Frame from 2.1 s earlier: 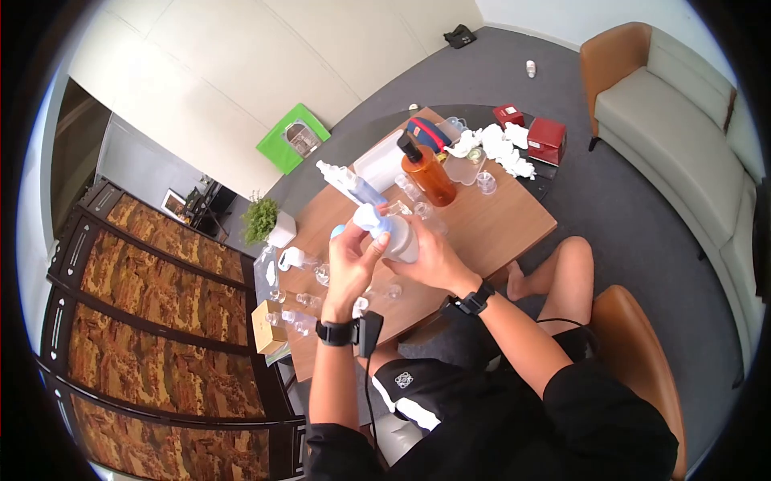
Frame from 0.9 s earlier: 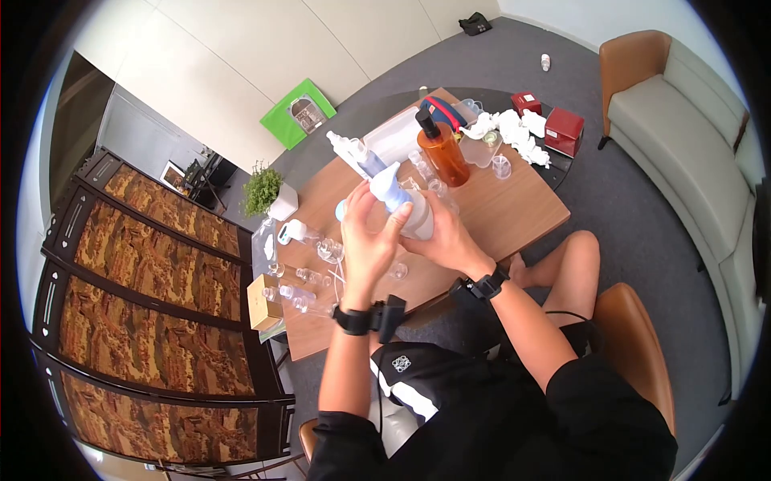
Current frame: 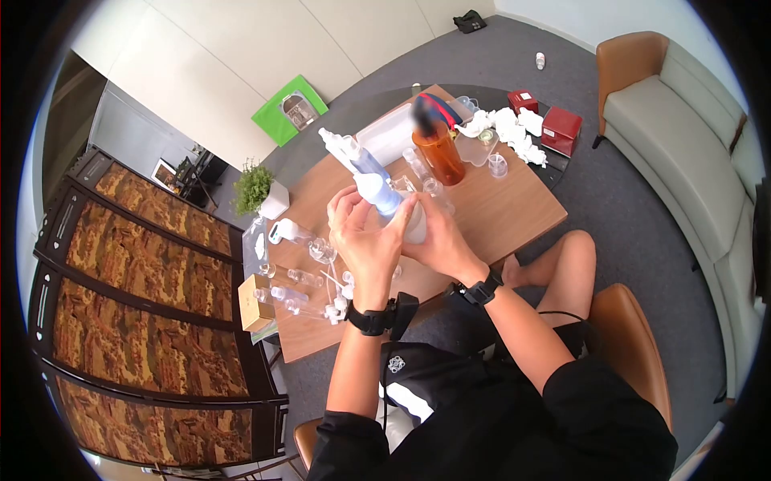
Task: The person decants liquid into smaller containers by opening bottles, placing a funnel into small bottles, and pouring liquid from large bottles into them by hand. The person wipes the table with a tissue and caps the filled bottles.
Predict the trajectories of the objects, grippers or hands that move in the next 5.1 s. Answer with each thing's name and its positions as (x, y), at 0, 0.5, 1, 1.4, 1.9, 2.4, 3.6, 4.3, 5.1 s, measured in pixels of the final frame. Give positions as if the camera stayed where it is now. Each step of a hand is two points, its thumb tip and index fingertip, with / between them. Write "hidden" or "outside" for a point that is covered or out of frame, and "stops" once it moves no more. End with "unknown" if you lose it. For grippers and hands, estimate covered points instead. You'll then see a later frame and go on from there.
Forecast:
blue pump head with dip tube: (379, 195) (380, 195) (380, 198) (379, 192) (378, 193) (358, 176) (293, 145) (282, 131) (279, 130)
left hand: (406, 205)/(382, 194) (394, 219)/(394, 188) (400, 214)/(373, 180) (395, 210)/(381, 187) (396, 210)/(373, 174) (377, 191)/(345, 155) (296, 149)/(262, 112) (277, 131)/(243, 96) (275, 130)/(242, 96)
right hand: (393, 243)/(406, 198) (391, 240)/(406, 194) (389, 241)/(404, 193) (388, 241)/(404, 196) (389, 243)/(404, 194) (390, 253)/(407, 188) (488, 209)/(487, 212) stops

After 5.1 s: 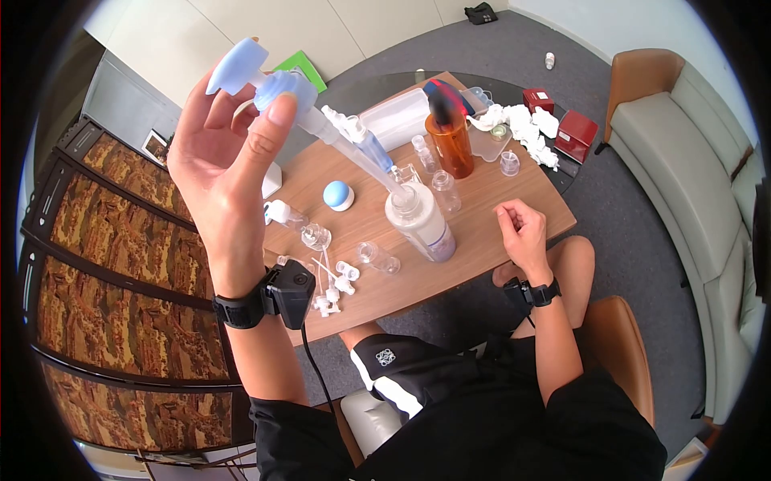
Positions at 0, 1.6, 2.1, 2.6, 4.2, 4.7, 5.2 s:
left hand: (287, 98)/(248, 55) (282, 94)/(240, 53) (287, 104)/(247, 60) (270, 97)/(232, 55) (281, 99)/(242, 68) (277, 105)/(243, 70) (284, 106)/(246, 73)

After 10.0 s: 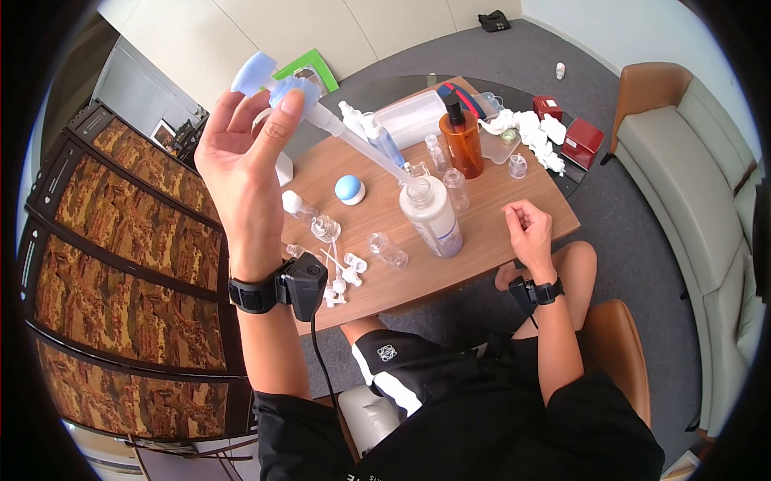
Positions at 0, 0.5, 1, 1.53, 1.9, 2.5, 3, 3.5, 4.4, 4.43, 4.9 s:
blue pump head with dip tube: (299, 99) (294, 96) (288, 96) (295, 99) (296, 104) (295, 104) (293, 107) (290, 111) (274, 117) stops
left hand: (297, 95)/(264, 73) (290, 92)/(263, 68) (281, 93)/(254, 67) (286, 98)/(259, 72) (291, 103)/(263, 79) (290, 101)/(262, 74) (289, 105)/(261, 78) (285, 111)/(260, 83) (258, 115)/(238, 92) stops

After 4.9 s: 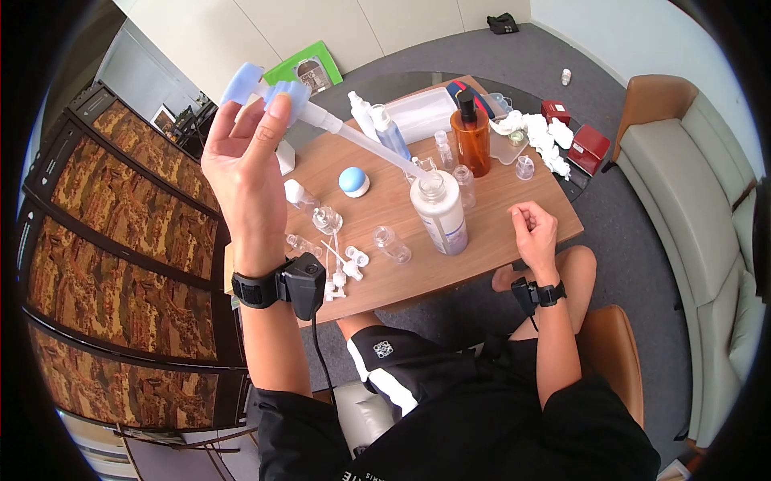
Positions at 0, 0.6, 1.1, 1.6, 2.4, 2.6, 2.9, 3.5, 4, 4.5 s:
blue pump head with dip tube: (293, 102) (294, 104) (228, 138) (179, 243) (252, 271) (259, 271) stops
left hand: (279, 97)/(257, 72) (281, 99)/(259, 75) (222, 141)/(214, 129) (171, 250)/(168, 254) (251, 271)/(251, 271) (263, 270)/(258, 271) (269, 272)/(260, 270) (264, 294)/(240, 283) (395, 291)/(394, 291) (395, 278)/(394, 284)

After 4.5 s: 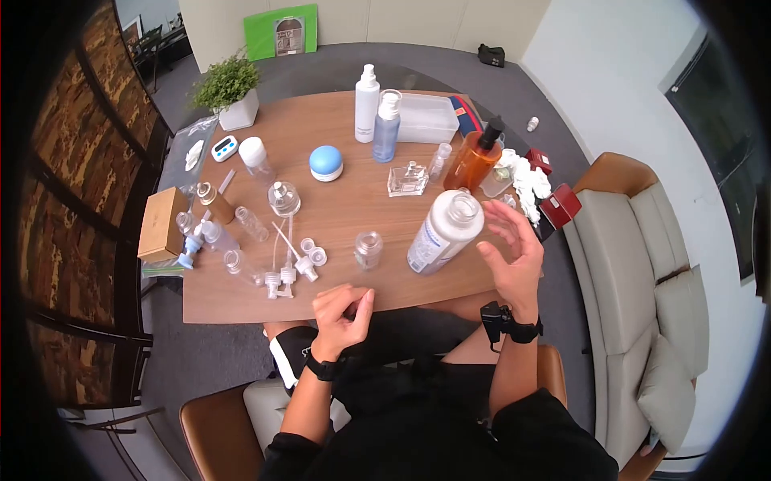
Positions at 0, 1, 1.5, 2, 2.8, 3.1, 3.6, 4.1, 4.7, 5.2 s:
large white lotion bottle: (445, 232) (445, 232) (445, 232) (445, 232) (445, 232) (445, 232) (445, 232) (437, 232) (456, 215) (462, 210)
small clear funnel: (507, 204) (510, 204) (545, 187) (424, 240) (367, 245) (368, 243) (372, 242) (375, 238) (378, 238) (388, 201)
small clear plastic bottle: (367, 250) (367, 250) (367, 250) (368, 254) (363, 263) (364, 264) (367, 260) (366, 258) (368, 258) (381, 220)
left hand: (370, 292)/(367, 298) (357, 283)/(356, 288) (359, 282)/(349, 267) (379, 257)/(356, 231) (373, 268)/(349, 230) (378, 268)/(349, 229) (383, 271)/(354, 243) (378, 270)/(353, 247) (378, 271)/(357, 237) (389, 242)/(368, 220)
right hand: (475, 240)/(492, 203) (505, 202)/(511, 193) (548, 187)/(555, 173) (411, 266)/(424, 227) (364, 263)/(361, 230) (363, 265)/(366, 227) (456, 256)/(502, 208) (416, 253)/(454, 206) (438, 228)/(473, 190) (443, 227)/(466, 190)

